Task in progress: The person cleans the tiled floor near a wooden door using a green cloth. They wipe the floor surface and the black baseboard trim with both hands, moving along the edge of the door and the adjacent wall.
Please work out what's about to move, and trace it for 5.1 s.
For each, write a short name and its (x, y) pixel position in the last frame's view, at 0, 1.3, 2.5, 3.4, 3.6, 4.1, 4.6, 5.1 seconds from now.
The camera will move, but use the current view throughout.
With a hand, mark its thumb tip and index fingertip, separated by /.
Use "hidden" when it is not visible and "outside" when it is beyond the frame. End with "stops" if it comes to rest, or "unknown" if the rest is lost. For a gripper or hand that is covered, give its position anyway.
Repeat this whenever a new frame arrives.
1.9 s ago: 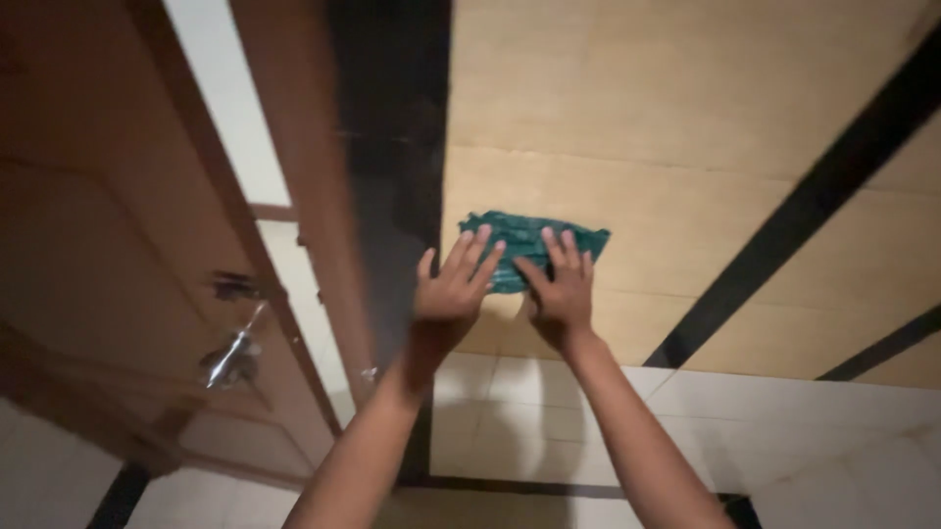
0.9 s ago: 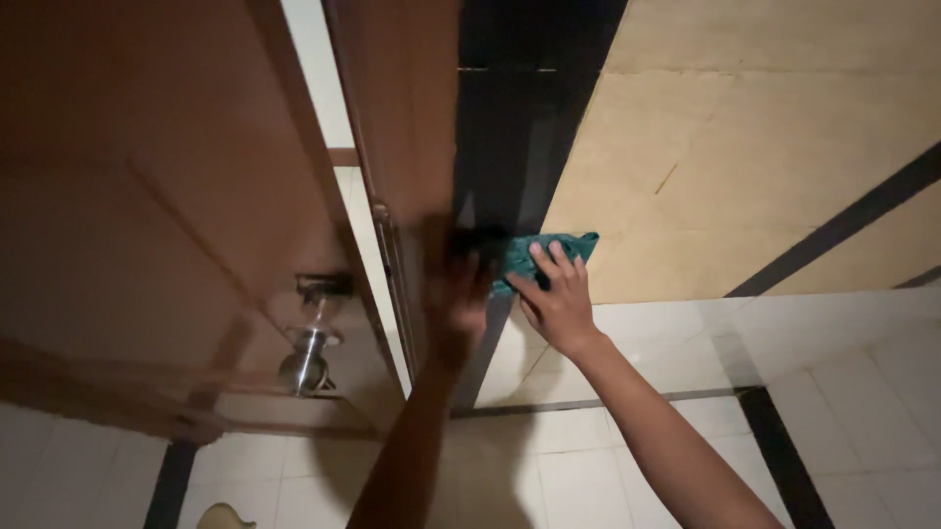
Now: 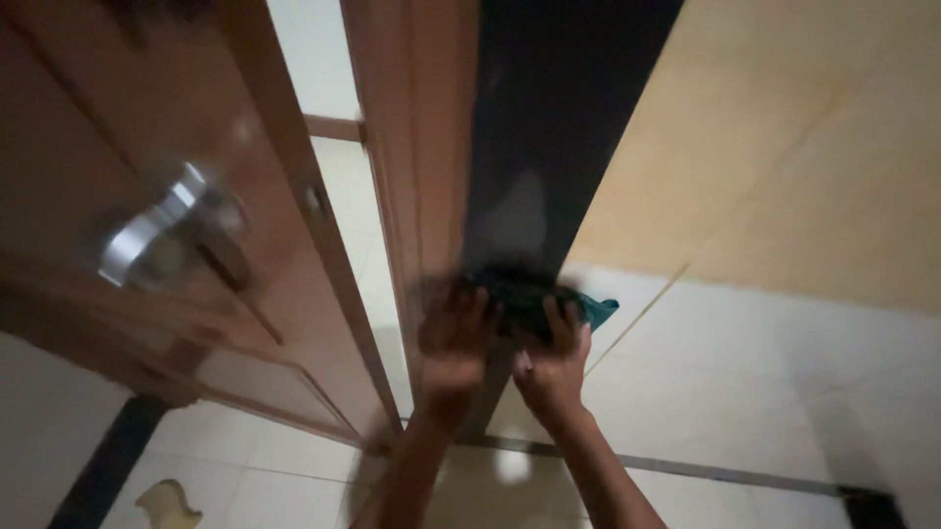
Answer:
green cloth: (532, 303) (529, 295) (535, 314) (526, 317) (528, 322) (535, 318) (568, 289) (539, 330)
left hand: (476, 339)/(492, 306) (461, 365)/(481, 329) (476, 348)/(499, 312) (501, 330)/(522, 300) (507, 333)/(519, 308) (499, 341)/(521, 307) (480, 357)/(495, 323) (481, 355)/(498, 325)
right hand: (518, 347)/(514, 324) (534, 328)/(527, 299) (548, 334)/(542, 303) (538, 353)/(537, 307) (540, 354)/(540, 307) (550, 349)/(545, 306) (581, 327)/(578, 287) (570, 364)/(538, 334)

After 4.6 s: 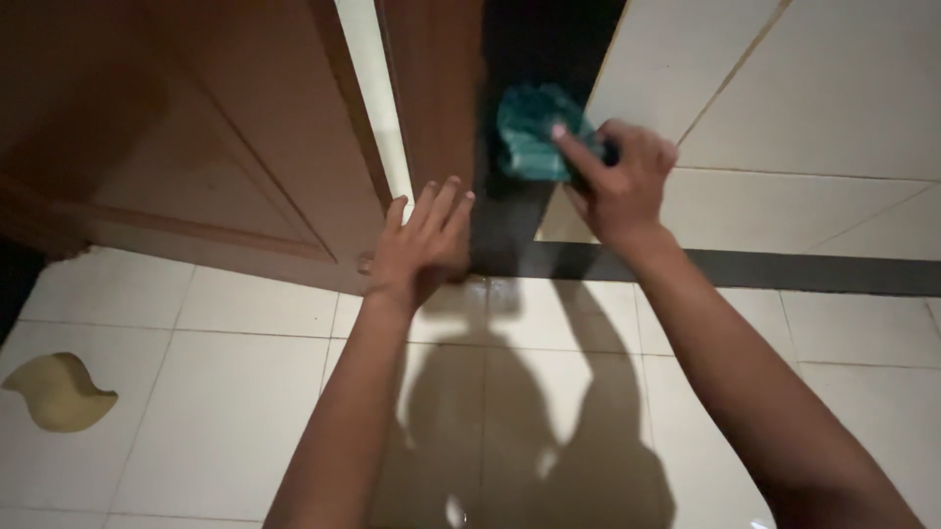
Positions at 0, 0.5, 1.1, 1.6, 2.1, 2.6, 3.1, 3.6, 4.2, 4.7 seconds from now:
green cloth: (550, 135) (518, 196) (498, 222) (496, 178) (521, 125) (500, 188) (512, 240) (512, 239) (520, 234) (521, 230)
left hand: (452, 233)/(465, 190) (452, 230)/(468, 191) (450, 228)/(454, 202) (442, 222)/(459, 169) (446, 231)/(452, 178) (444, 238)/(451, 189) (501, 290)/(500, 221) (489, 244)/(491, 217) stops
right hand: (568, 183)/(563, 128) (556, 231)/(518, 200) (529, 232)/(493, 214) (515, 206)/(488, 167) (539, 181)/(523, 123) (523, 205)/(497, 175) (519, 257)/(501, 235) (521, 256)/(505, 239) (526, 254)/(517, 224) (527, 255)/(517, 223)

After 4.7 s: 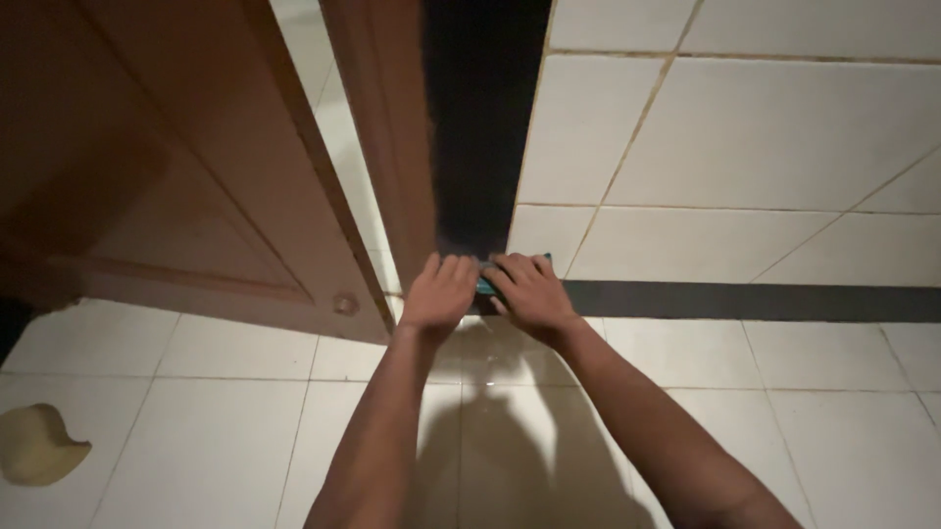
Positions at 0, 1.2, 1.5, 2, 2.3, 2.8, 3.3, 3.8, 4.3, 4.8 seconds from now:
green cloth: (491, 276) (510, 307) (497, 298) (505, 282) (501, 273) (514, 265) (529, 228) (523, 235) (525, 226) (524, 280)
left hand: (461, 288)/(467, 266) (466, 299)/(471, 256) (488, 339)/(476, 267) (479, 291)/(483, 275) (468, 282)/(471, 263) (476, 279)/(482, 251) (474, 277)/(475, 231) (471, 279)/(474, 232) (468, 267)/(469, 228) (463, 272)/(470, 237)
right hand: (497, 301)/(486, 269) (528, 314)/(510, 306) (511, 306)/(486, 289) (525, 295)/(503, 271) (509, 298)/(491, 261) (543, 282)/(492, 278) (570, 250)/(518, 239) (547, 264)/(513, 239) (558, 247)/(519, 231) (548, 294)/(510, 282)

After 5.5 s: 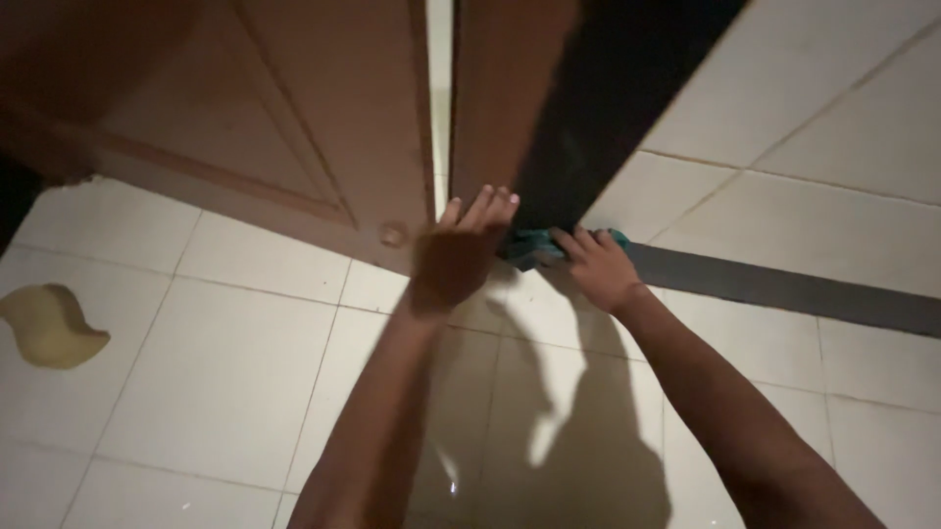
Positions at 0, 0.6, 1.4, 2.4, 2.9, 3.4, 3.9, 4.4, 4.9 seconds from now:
green cloth: (551, 247) (561, 234) (622, 216) (556, 258) (577, 280) (596, 296) (523, 295) (520, 273) (581, 227)
left hand: (495, 231)/(510, 193) (509, 244)/(525, 201) (528, 230)/(550, 194) (531, 284)/(530, 218) (544, 296)/(545, 255) (559, 298)/(563, 284) (494, 310)/(489, 285) (475, 280)/(483, 254) (523, 263)/(535, 198)
right hand: (582, 270)/(544, 255) (582, 255)/(550, 240) (656, 238)/(607, 223) (579, 269)/(544, 253) (601, 294)/(574, 265) (621, 327)/(614, 278) (546, 322)/(542, 273) (535, 292)/(511, 270) (627, 258)/(582, 235)

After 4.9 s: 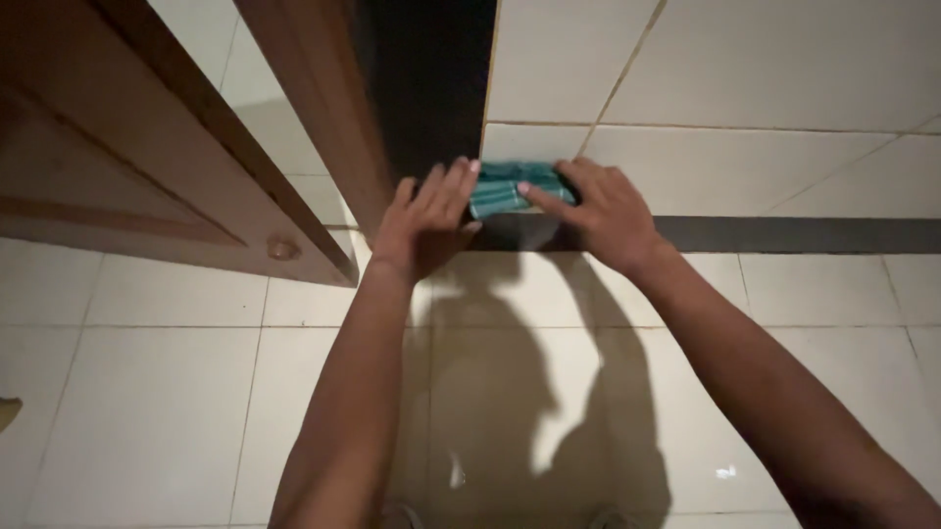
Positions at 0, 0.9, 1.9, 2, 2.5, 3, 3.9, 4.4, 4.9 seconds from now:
green cloth: (520, 188) (498, 206) (536, 233) (530, 219) (542, 209) (490, 198) (555, 231) (502, 264) (506, 259)
left hand: (476, 231)/(474, 169) (452, 220)/(474, 180) (454, 240)/(473, 208) (455, 240)/(475, 207) (455, 211)/(466, 175) (443, 226)/(464, 181) (453, 225)/(469, 194) (488, 287)/(502, 231) (490, 271)/(493, 251)
right hand: (566, 210)/(519, 196) (516, 229)/(490, 216) (571, 247)/(543, 231) (561, 234)/(546, 223) (581, 222)/(551, 207) (527, 228)/(500, 198) (587, 238)/(570, 224) (516, 274)/(505, 261) (531, 275)/(513, 258)

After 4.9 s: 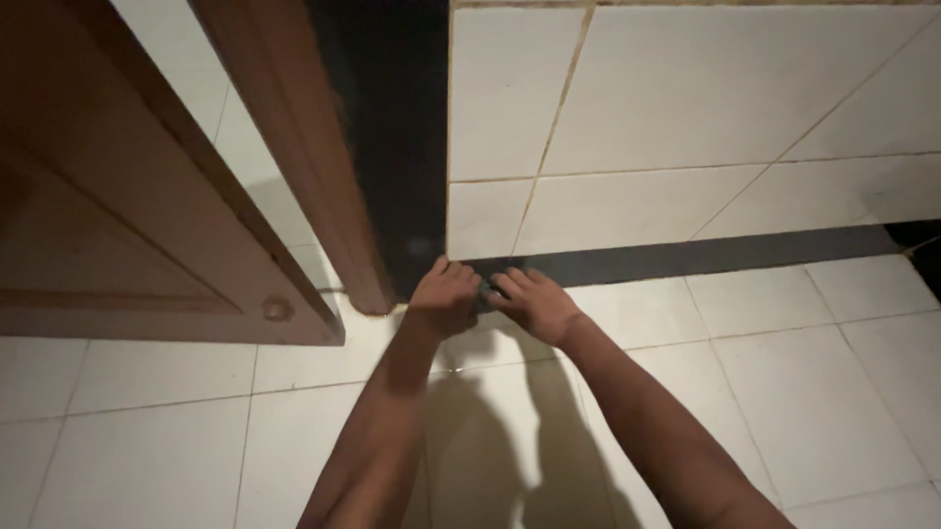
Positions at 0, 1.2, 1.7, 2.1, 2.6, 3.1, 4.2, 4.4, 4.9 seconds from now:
green cloth: (485, 295) (486, 299) (511, 308) (529, 303) (542, 305) (543, 259) (531, 281) (487, 263) (480, 264)
left hand: (470, 309)/(472, 289) (464, 291)/(458, 297) (483, 299)/(480, 298) (499, 304)/(496, 298) (514, 299)/(512, 295) (519, 281)/(519, 266) (452, 298)/(460, 274) (442, 287)/(445, 271) (447, 266)/(446, 259)
right hand: (510, 309)/(492, 294) (503, 325)/(490, 280) (532, 323)/(523, 289) (558, 317)/(537, 290) (555, 328)/(551, 289) (559, 275)/(556, 265) (558, 294)/(549, 281) (519, 281)/(507, 259) (503, 279)/(499, 262)

